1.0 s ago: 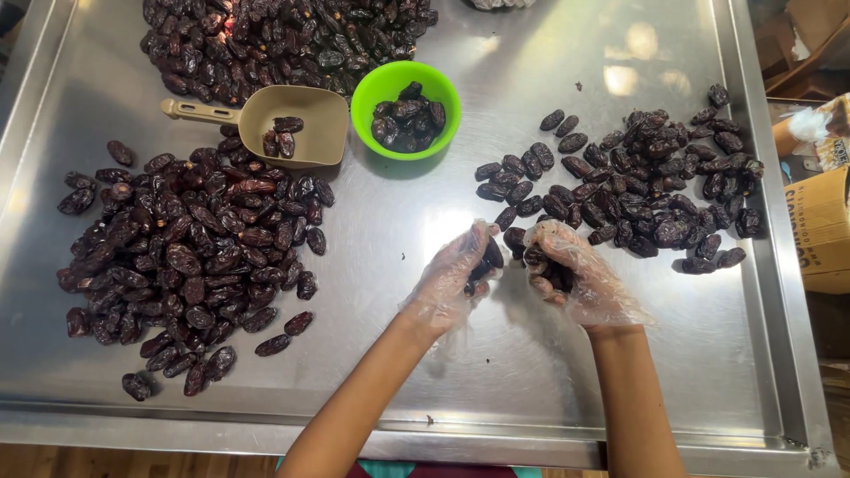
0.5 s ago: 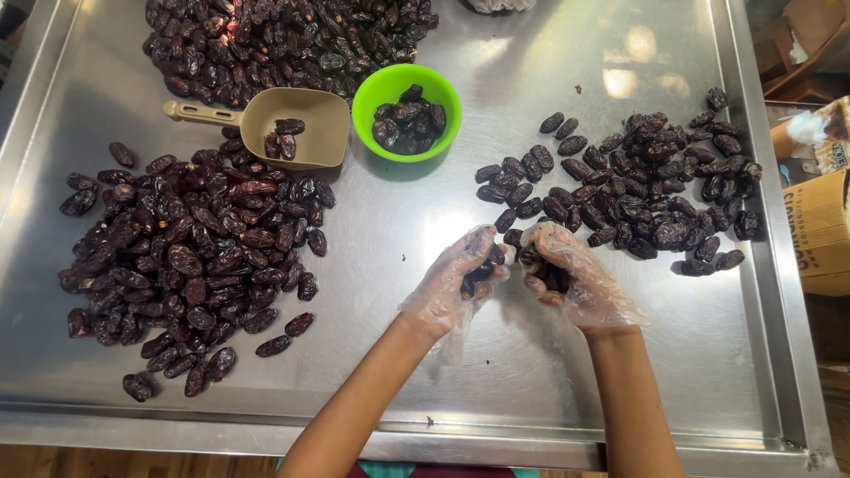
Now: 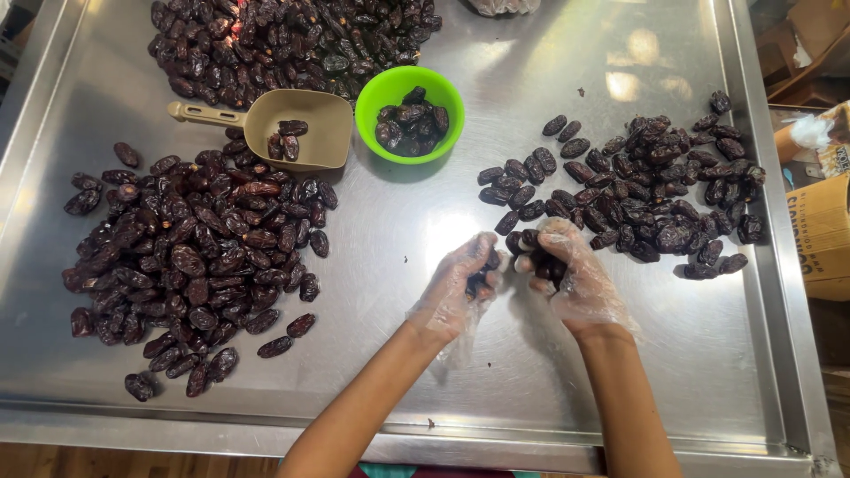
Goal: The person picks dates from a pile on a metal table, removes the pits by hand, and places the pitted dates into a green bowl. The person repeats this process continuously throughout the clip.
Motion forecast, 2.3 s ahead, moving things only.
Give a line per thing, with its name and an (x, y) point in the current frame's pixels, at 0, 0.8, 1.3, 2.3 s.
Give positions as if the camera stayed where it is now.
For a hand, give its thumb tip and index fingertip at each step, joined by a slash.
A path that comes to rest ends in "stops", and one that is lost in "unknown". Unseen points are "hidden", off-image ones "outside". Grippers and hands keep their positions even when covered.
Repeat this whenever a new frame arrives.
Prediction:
handful of dark dates: (482, 272) (478, 285) (446, 246) hidden
left hand: (491, 238)/(495, 239) (485, 228)/(503, 252) (420, 210)/(451, 205) (65, 206)/(53, 204)
right hand: (539, 235)/(542, 232) (490, 286)/(476, 268) (612, 226)/(595, 217) (555, 221)/(546, 216)

